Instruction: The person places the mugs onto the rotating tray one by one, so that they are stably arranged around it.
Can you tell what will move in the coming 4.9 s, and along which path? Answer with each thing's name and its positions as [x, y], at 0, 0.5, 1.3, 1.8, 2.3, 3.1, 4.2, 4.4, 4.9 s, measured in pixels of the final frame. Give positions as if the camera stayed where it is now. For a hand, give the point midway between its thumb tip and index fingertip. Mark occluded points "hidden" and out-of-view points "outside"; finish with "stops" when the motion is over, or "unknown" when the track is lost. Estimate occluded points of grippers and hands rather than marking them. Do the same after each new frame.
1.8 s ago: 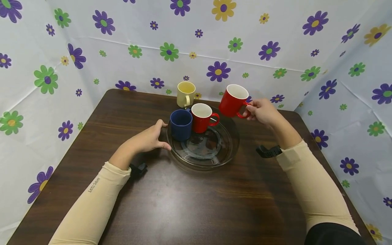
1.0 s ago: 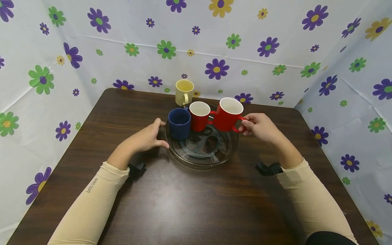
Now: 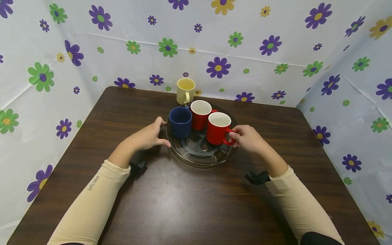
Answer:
dark blue mug: [181, 122] [181, 122] [181, 122] [181, 122] [181, 122] [181, 122] [180, 127] [180, 129] [181, 132]
right hand: [230, 137] [228, 137] [226, 139] [225, 140] [226, 137] [235, 141] [237, 135] [237, 133] [237, 129]

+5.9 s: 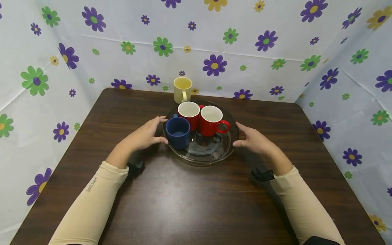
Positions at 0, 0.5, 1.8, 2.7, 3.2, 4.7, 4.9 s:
left hand: [166, 130] [166, 131] [165, 133] [166, 111] [177, 102] [183, 99] [182, 99]

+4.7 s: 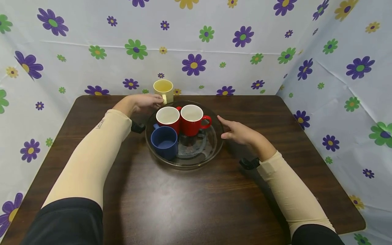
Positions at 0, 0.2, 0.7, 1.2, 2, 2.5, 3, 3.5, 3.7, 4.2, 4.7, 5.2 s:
yellow mug: [164, 92] [164, 93] [163, 93] [162, 93] [157, 94] [154, 94] [151, 91] [144, 88] [142, 87] [144, 88] [146, 90] [152, 95]
left hand: [163, 103] [163, 103] [160, 102] [155, 100] [150, 99] [146, 98] [141, 96] [134, 95] [131, 95] [129, 97] [131, 100] [133, 106]

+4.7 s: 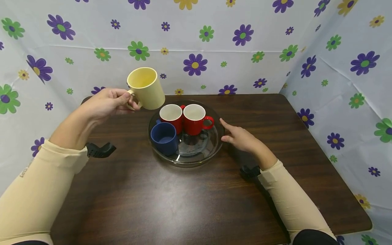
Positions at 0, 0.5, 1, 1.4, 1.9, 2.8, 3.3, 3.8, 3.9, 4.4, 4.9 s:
yellow mug: [146, 88] [151, 93] [159, 102] [166, 110] [176, 119] [192, 130] [196, 134] [197, 136] stops
left hand: [132, 99] [134, 104] [140, 114] [148, 125] [158, 134] [180, 145] [184, 149] [187, 151] [188, 151] [191, 148] [193, 148]

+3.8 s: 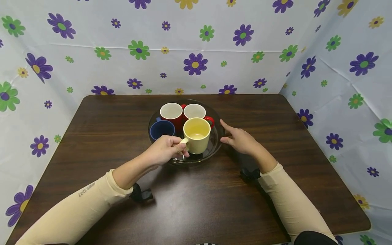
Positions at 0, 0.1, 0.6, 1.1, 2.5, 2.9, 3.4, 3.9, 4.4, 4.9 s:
left hand: [186, 150] [187, 150] [191, 147] [192, 148] [151, 124] [141, 128] [149, 130] stops
right hand: [220, 130] [221, 130] [220, 130] [220, 130] [221, 129] [220, 127] [221, 125] [219, 124] [219, 126] [212, 133]

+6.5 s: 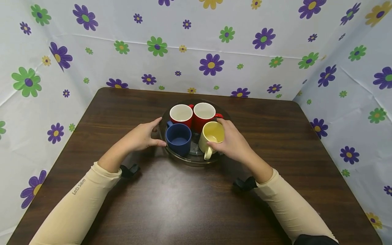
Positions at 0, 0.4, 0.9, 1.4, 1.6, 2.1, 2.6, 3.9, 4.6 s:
left hand: [163, 130] [163, 130] [163, 130] [162, 130] [163, 131] [162, 130] [162, 131] [170, 133] [173, 136]
right hand: [212, 132] [213, 131] [212, 131] [211, 130] [212, 130] [212, 130] [223, 120] [228, 129] [228, 130]

